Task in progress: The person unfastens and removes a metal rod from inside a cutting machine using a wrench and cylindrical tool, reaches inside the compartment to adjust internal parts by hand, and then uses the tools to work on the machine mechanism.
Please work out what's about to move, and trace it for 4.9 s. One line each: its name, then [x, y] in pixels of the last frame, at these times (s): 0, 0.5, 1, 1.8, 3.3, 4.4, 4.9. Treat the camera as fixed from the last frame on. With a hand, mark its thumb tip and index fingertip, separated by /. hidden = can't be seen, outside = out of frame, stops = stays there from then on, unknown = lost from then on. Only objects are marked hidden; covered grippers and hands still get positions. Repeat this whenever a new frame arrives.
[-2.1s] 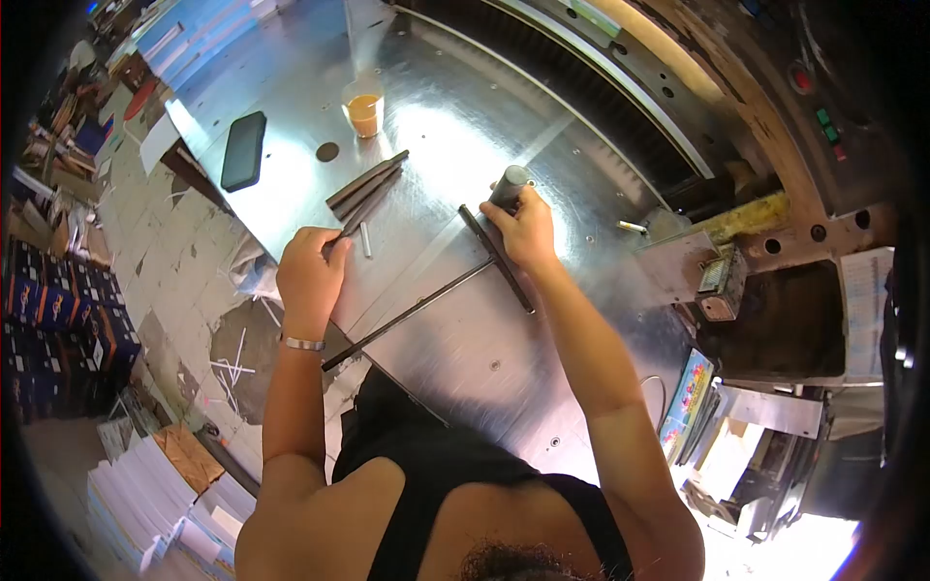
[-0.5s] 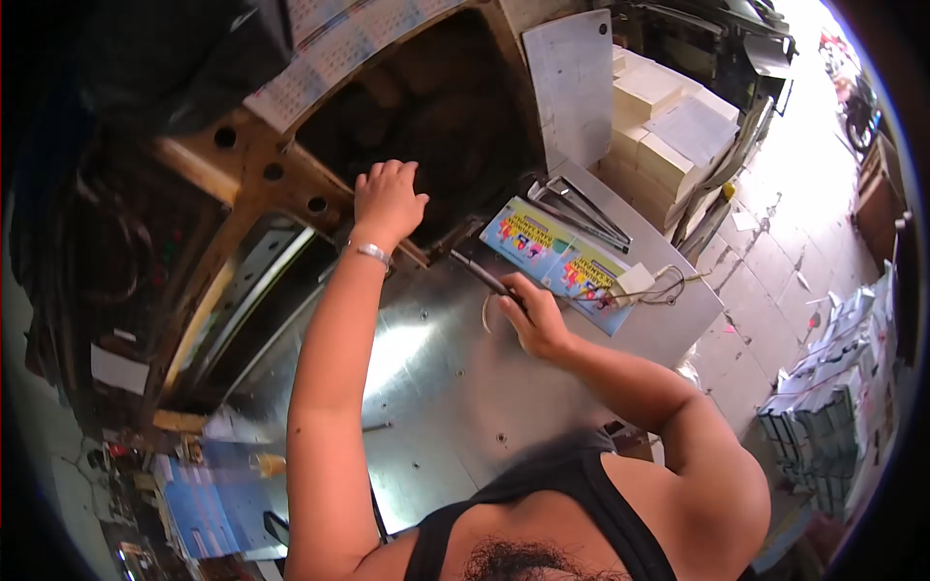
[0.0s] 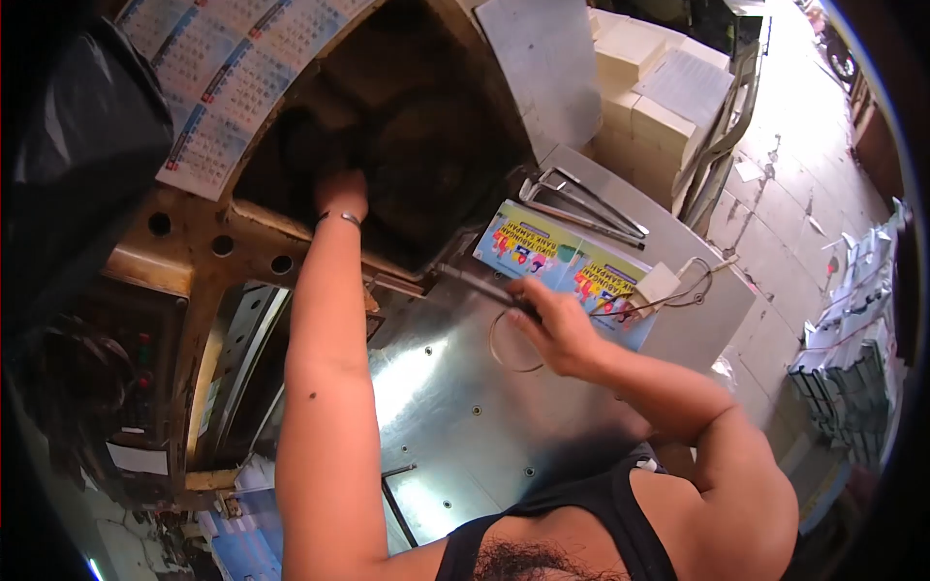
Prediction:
dark metal rod with stepped tip: [491, 292] [411, 207] [389, 196] [397, 157] hidden hidden hidden
left hand: [352, 197]/[354, 188] [353, 190]/[353, 189] [356, 188]/[357, 188] [356, 188]/[358, 191] [356, 187]/[359, 191] [358, 180]/[359, 179] [355, 172]/[355, 171]
right hand: [506, 318]/[512, 296] [420, 220]/[429, 209] [416, 224]/[409, 211] [410, 166]/[400, 154] [363, 140]/[368, 123] [340, 221]/[324, 205] [321, 194]/[314, 183]

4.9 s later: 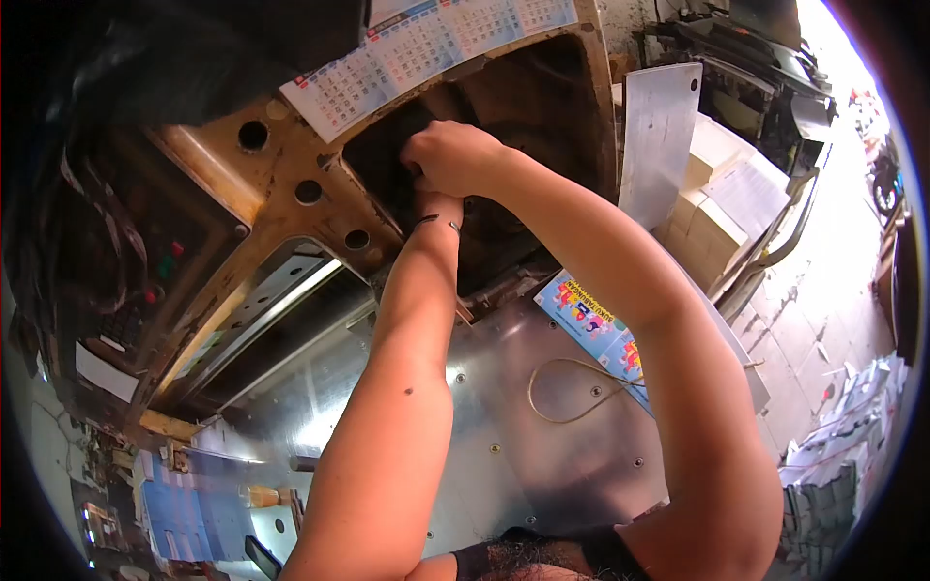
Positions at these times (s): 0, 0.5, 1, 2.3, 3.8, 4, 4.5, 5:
dark metal rod with stepped tip: hidden hidden [503, 198] hidden [540, 159] [539, 160] [542, 162] [477, 155]
left hand: [446, 180]/[445, 180] [442, 189]/[442, 195] [442, 194]/[443, 198] [445, 195]/[444, 199] [470, 207]/[456, 174] [478, 191]/[460, 164] stops
right hand: [424, 186]/[419, 173] [440, 160]/[443, 139] [514, 210]/[517, 198] [499, 201]/[500, 201] [555, 173]/[572, 168] [556, 173]/[572, 167] [556, 174]/[570, 172] [499, 173]/[522, 159]

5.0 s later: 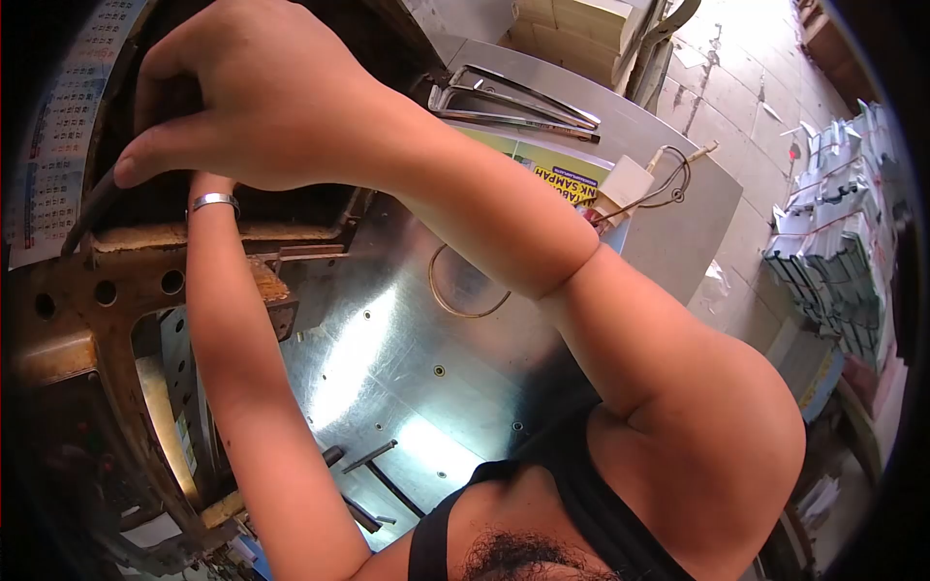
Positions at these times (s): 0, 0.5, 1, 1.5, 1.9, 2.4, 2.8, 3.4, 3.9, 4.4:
dark metal rod with stepped tip: [105, 192] [151, 59] [145, 72] [159, 77] [146, 96] [151, 104] [147, 98] [145, 100] stops
left hand: [273, 126]/[246, 114] [269, 131]/[240, 130] [265, 125]/[231, 122] [270, 133]/[236, 138] [277, 141]/[232, 109] [275, 144]/[228, 116] [287, 164]/[230, 126] [288, 179]/[226, 121] [300, 181]/[246, 110] [296, 177]/[238, 106]
right hand: [135, 180]/[170, 119] [156, 49]/[197, 37] [136, 62]/[191, 40] [181, 72]/[218, 49] [159, 98]/[208, 64] [168, 99]/[202, 71] [164, 85]/[199, 62] [158, 89]/[193, 64] [149, 105]/[183, 79] [155, 100]/[186, 74]

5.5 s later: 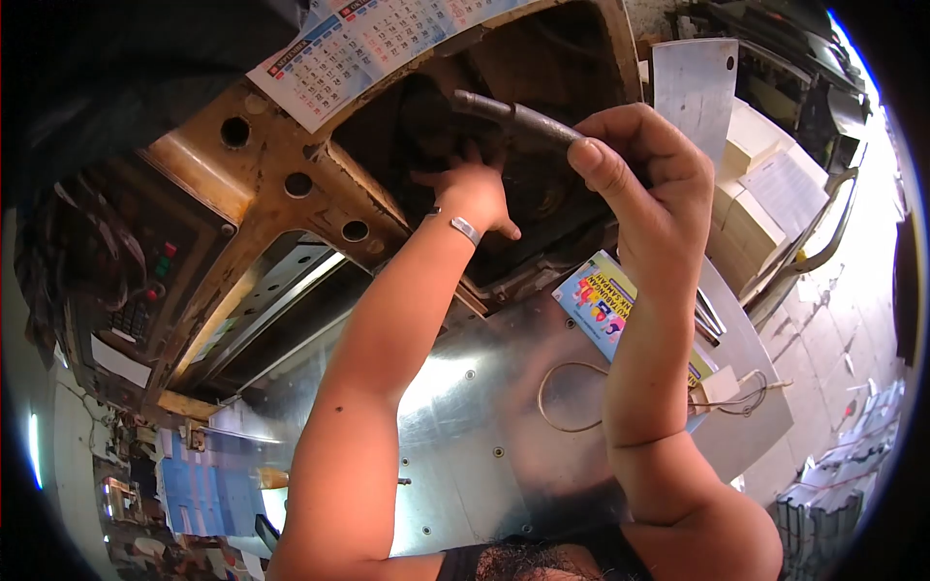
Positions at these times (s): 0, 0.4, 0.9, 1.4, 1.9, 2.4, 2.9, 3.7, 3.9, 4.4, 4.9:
dark metal rod with stepped tip: [541, 123] [546, 122] [545, 123] [552, 121] [548, 123] [546, 120] [560, 120] [400, 411] [391, 427] [449, 410] [441, 406]
right hand: [568, 141]/[581, 139] [569, 138]/[580, 141] [572, 137]/[584, 140] [582, 137]/[591, 138] [575, 140]/[587, 139] [577, 138]/[589, 142] [595, 135]/[602, 138] [424, 417]/[403, 383] [401, 423]/[402, 406] [461, 417]/[452, 398] [459, 419]/[453, 401]

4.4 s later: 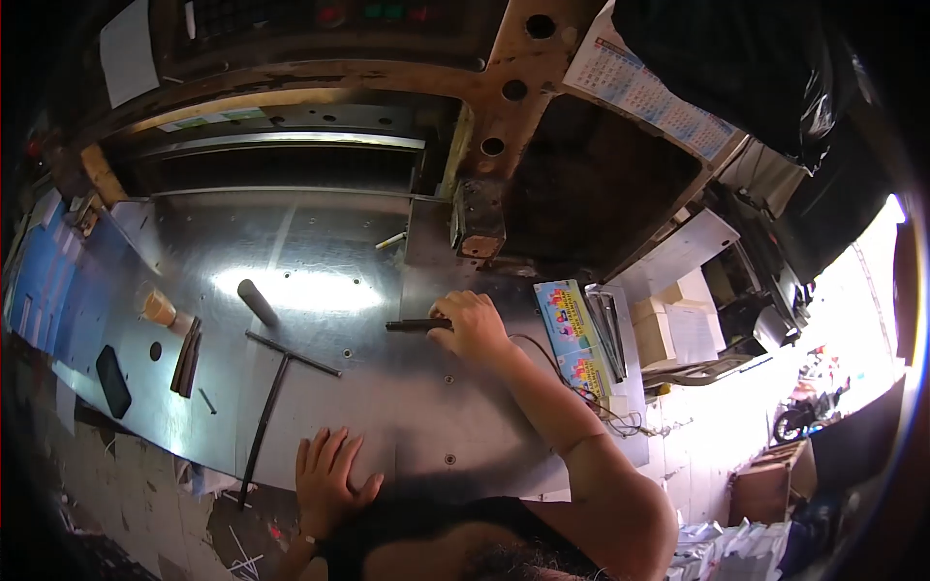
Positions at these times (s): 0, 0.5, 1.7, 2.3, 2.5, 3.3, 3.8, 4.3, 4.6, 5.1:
dark metal rod with stepped tip: [426, 324] [422, 318] [433, 305] stops
right hand: [433, 336]/[437, 316] [433, 336]/[436, 318] [453, 319]/[469, 298] [513, 177]/[521, 139] [511, 181]/[504, 143] [513, 171]/[526, 159] [505, 167]/[508, 138] [509, 168]/[516, 151] [519, 170]/[521, 151] [533, 148]/[536, 142]

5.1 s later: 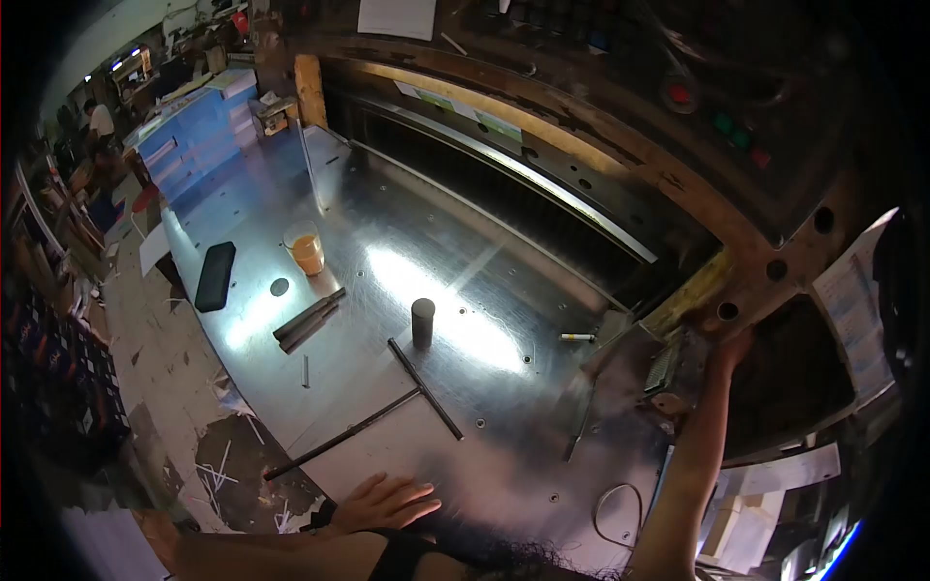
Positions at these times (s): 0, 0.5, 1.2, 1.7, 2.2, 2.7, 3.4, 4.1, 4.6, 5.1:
left hand: [430, 534]/[438, 502] [414, 516]/[436, 499] [416, 520]/[436, 500] [431, 538]/[435, 502] [431, 539]/[434, 503] [432, 539]/[431, 505] [382, 497]/[396, 492] [410, 520]/[421, 501] [410, 531]/[420, 501] [394, 525]/[410, 501]
right hand: [733, 310]/[736, 304] [721, 322]/[723, 308] [721, 330]/[727, 309] [717, 316]/[734, 313] [718, 324]/[733, 295] [718, 314]/[728, 317] [704, 318]/[725, 307] [711, 330]/[711, 312] [715, 318]/[737, 310] [709, 337]/[716, 307]

